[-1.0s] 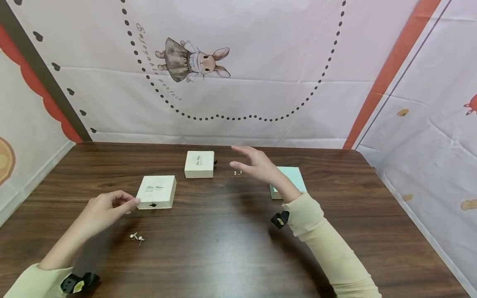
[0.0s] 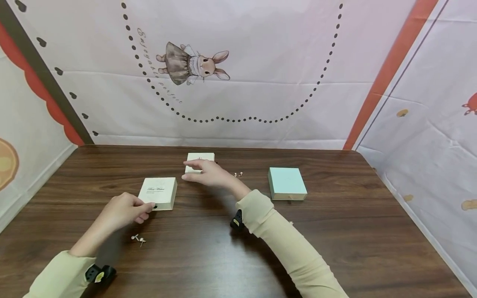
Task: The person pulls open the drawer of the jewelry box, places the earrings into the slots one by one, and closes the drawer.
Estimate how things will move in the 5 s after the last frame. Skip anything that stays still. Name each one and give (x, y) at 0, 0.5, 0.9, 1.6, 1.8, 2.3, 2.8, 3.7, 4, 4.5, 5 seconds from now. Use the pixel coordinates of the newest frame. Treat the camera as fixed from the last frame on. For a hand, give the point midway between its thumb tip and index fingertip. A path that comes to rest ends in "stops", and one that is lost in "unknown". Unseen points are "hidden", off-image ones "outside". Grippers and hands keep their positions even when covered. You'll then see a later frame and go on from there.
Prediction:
left hand: (148, 211) (148, 212) (148, 214) (147, 215) (147, 216) (145, 220) (145, 223) (145, 221) (144, 223) (141, 227) (139, 233)
right hand: (180, 169) (168, 176) (163, 184) (164, 188) (164, 189) unknown

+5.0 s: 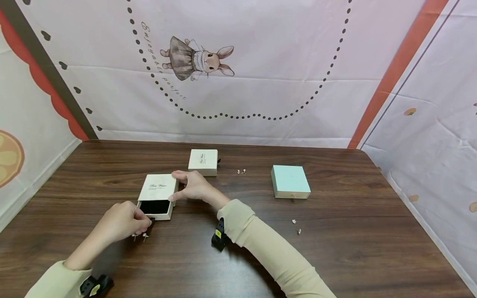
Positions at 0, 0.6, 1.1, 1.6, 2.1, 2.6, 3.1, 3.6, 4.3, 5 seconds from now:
small white stud earring: (135, 236) (135, 236) (137, 235) (139, 235) (140, 234) (136, 222) (137, 215) (143, 209) (147, 206) (150, 208)
left hand: (142, 229) (142, 230) (130, 239) (127, 237) (134, 235) (132, 226) (134, 216) (141, 211) (146, 210) (148, 211)

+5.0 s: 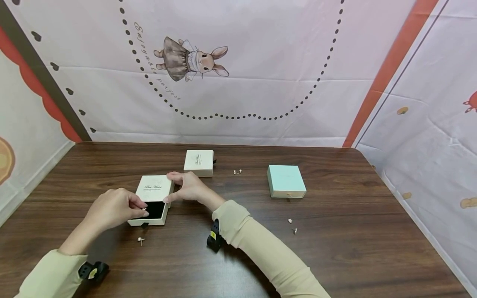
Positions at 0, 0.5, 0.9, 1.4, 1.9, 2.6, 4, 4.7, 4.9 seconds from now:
left hand: (143, 213) (141, 214) (140, 214) (139, 214) (135, 214) (136, 231) (140, 247) (142, 239) (143, 239)

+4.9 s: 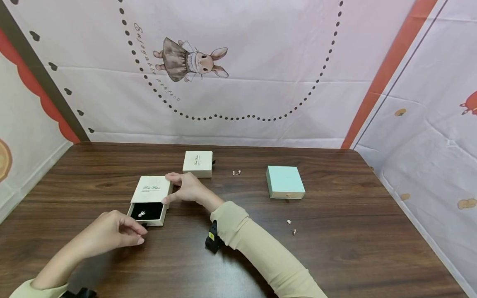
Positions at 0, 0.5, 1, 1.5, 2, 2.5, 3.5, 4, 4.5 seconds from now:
small white stud earring: hidden (141, 231) (144, 221) (147, 213) (151, 210) (152, 211) stops
left hand: (142, 240) (142, 234) (144, 222) (144, 214) (150, 210) (152, 212) stops

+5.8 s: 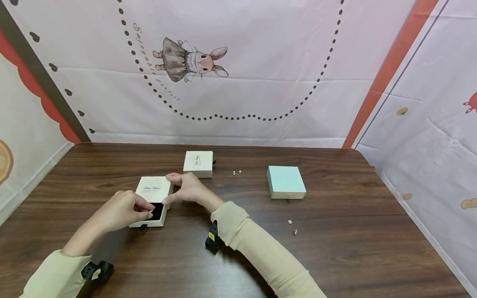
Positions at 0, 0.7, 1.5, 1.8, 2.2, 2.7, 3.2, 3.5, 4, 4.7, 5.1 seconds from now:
left hand: (149, 215) (149, 216) (149, 215) (151, 215) (144, 210) (128, 214) (127, 218) (126, 216) (127, 211) (129, 209) (130, 207)

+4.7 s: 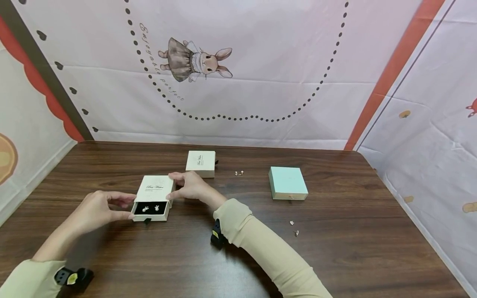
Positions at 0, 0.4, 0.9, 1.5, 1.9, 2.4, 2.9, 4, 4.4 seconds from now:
cream jewelry box with sliding drawer: (154, 198) (155, 197) (155, 195) (157, 192) (157, 191) (161, 191) stops
left hand: (132, 208) (133, 205) (135, 202) (136, 198) (137, 197) (144, 189) (168, 173) (192, 161) (197, 160)

